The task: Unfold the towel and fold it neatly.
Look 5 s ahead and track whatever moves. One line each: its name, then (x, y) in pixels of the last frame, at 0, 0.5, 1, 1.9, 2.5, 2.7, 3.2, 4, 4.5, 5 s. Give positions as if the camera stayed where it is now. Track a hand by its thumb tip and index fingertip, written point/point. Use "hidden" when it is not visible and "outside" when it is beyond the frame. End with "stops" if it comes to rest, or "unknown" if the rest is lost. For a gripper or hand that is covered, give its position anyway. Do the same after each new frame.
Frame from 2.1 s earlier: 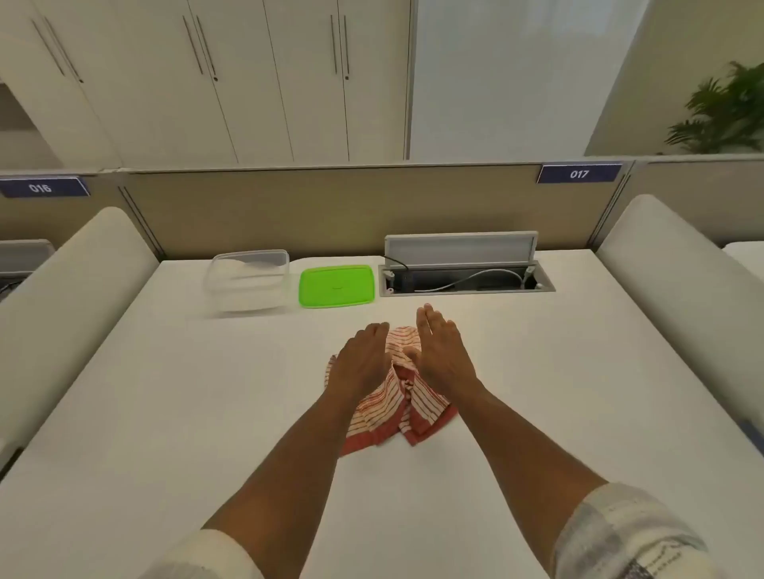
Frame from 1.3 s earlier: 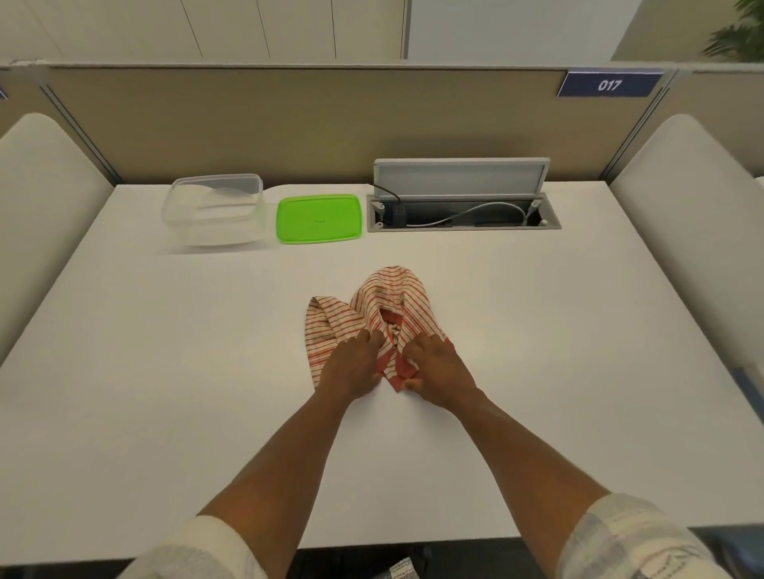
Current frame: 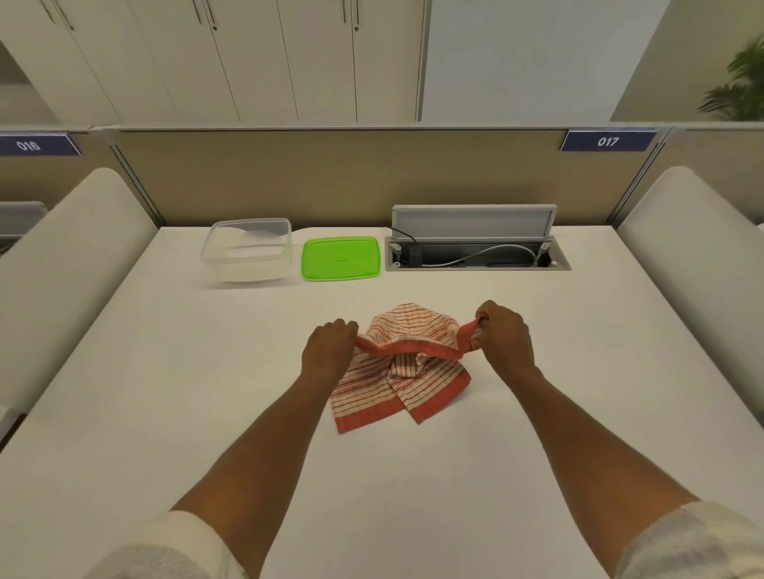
red and white striped towel: (402, 362) (416, 300) (426, 217) (396, 366) (394, 349) (395, 342) (395, 338) (395, 330) (392, 339) (384, 335)
left hand: (341, 337)/(347, 330) (308, 215)/(315, 215) (268, 159)/(278, 148) (280, 357)/(277, 380) (297, 307)/(293, 311) (302, 298)/(299, 302) (310, 292)/(310, 295) (322, 298)/(310, 302) (309, 313)/(301, 322) (314, 294)/(303, 288)
right hand: (487, 318)/(482, 321) (544, 203)/(543, 212) (613, 138)/(601, 133) (529, 398)/(531, 396) (509, 321)/(508, 326) (501, 309)/(501, 315) (496, 306)/(495, 312) (424, 309)/(433, 299) (300, 382)/(307, 354) (317, 351)/(315, 347)

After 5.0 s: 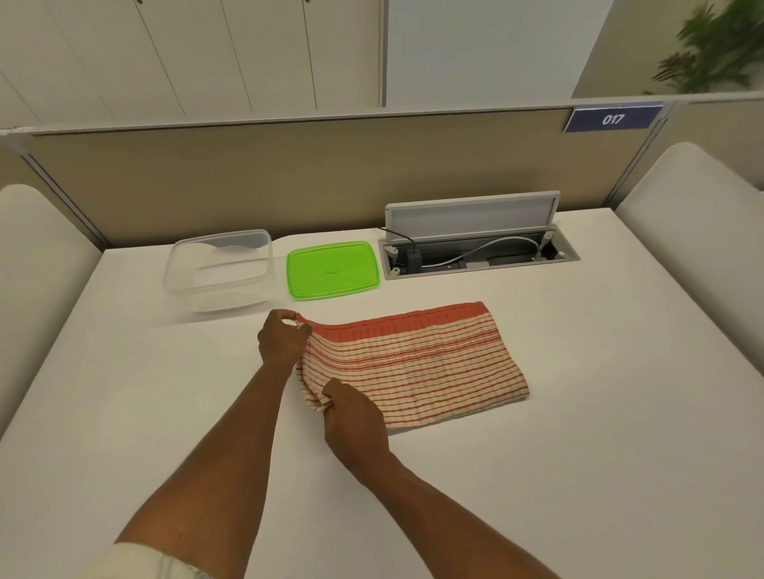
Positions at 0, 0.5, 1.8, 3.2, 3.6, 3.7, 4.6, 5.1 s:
red and white striped towel: (408, 368) (452, 359) (460, 356) (467, 355) (463, 347) (461, 345) (452, 339) (447, 341)
left hand: (314, 323)/(299, 317) (429, 293)/(412, 273) (467, 400)/(458, 373) (419, 368)/(414, 365) (412, 330)/(409, 331) (411, 325)/(409, 328) (396, 334)/(386, 314) (441, 350)/(430, 318)
right hand: (332, 398)/(327, 392) (453, 372)/(453, 373) (511, 405)/(507, 386) (526, 368)/(518, 364) (517, 328)/(513, 329) (514, 324)/(511, 324) (497, 305)/(504, 301) (455, 348)/(455, 318)

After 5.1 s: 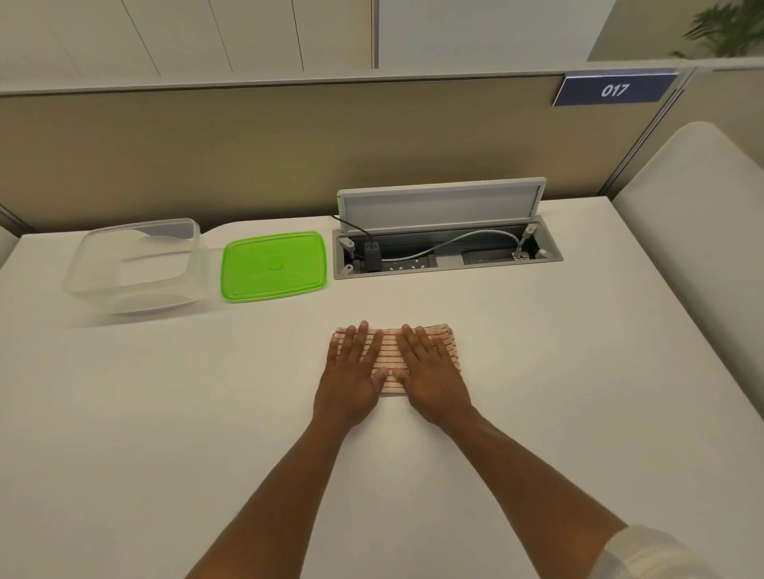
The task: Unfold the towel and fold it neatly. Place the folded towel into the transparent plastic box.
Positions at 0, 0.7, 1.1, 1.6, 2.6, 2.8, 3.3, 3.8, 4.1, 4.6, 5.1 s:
red and white striped towel: (392, 358) (397, 359) (392, 366) (377, 392) (267, 388) (222, 360) (136, 259) stops
left hand: (382, 369)/(374, 331) (351, 349)/(324, 331) (342, 360)/(327, 364) (319, 392)/(313, 393) (187, 401)/(189, 384) (140, 371)/(141, 356) (53, 253)/(53, 247) (81, 239)/(80, 239) (93, 253)/(84, 244) (94, 250)/(76, 233) (220, 292)/(230, 280)
right hand: (399, 367)/(403, 331) (438, 348)/(463, 333) (438, 367)/(461, 358) (424, 388)/(430, 385) (314, 383)/(320, 379) (269, 355)/(283, 346) (181, 248)/(202, 237) (165, 239)/(177, 225) (181, 246)/(183, 228) (157, 255)/(166, 222) (267, 277)/(266, 260)

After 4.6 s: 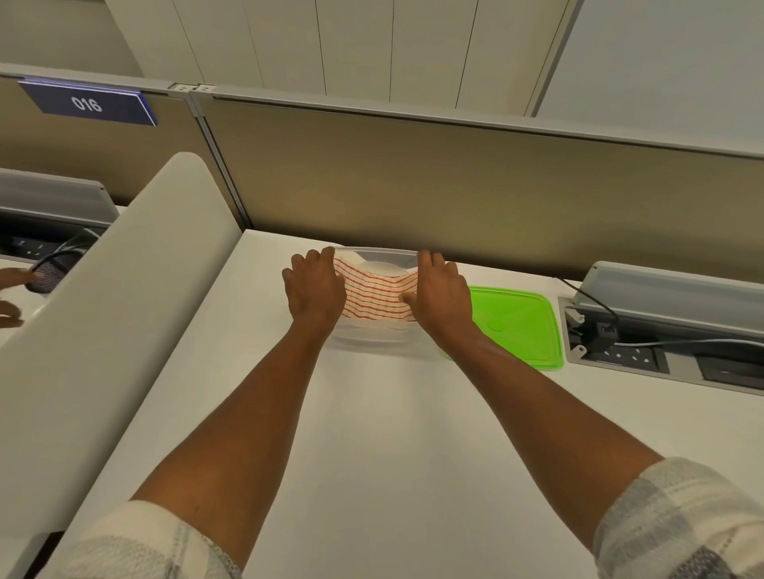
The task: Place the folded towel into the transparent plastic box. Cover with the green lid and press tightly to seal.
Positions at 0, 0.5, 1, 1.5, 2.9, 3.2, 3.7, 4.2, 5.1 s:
green plastic lid: (506, 326) (506, 326) (497, 334) (549, 334) (371, 286) stops
left hand: (343, 276)/(328, 254) (471, 359)/(478, 345) (466, 364)/(475, 360) (487, 343)/(502, 336) (314, 290)/(302, 279) (320, 293)/(308, 285) (323, 283)/(311, 268) (319, 281)/(311, 257) (320, 280)/(313, 253)
right hand: (404, 297)/(422, 264) (514, 350)/(514, 328) (571, 388)/(551, 365) (631, 356)/(624, 350) (418, 291)/(431, 268) (421, 288)/(434, 268) (424, 287)/(437, 267) (426, 283)/(440, 259) (428, 283)/(441, 258)

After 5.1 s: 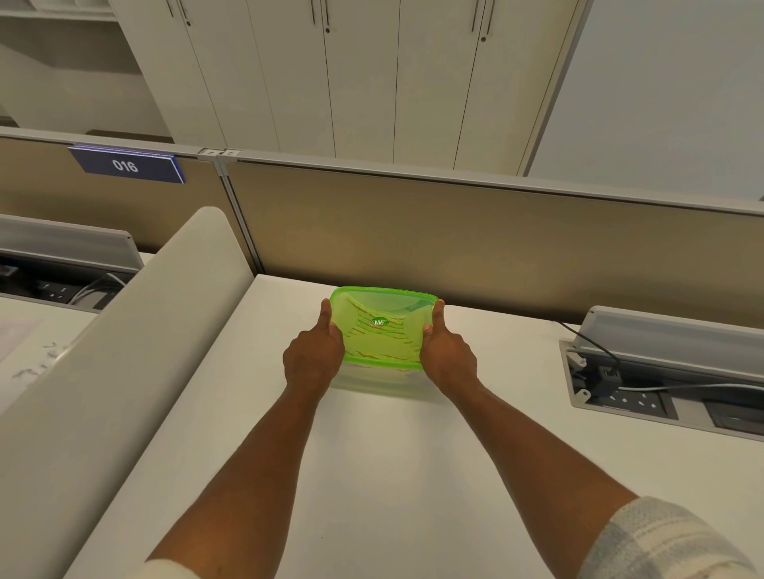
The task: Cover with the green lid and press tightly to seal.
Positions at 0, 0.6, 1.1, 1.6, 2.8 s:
left hand: (328, 322)/(321, 297) (320, 327)/(312, 318) (315, 325)/(320, 326) (313, 325)/(320, 340) (376, 328)/(371, 299)
right hand: (431, 326)/(443, 301) (431, 326)/(443, 304) (431, 325)/(443, 304) (432, 326)/(442, 303) (392, 327)/(402, 300)

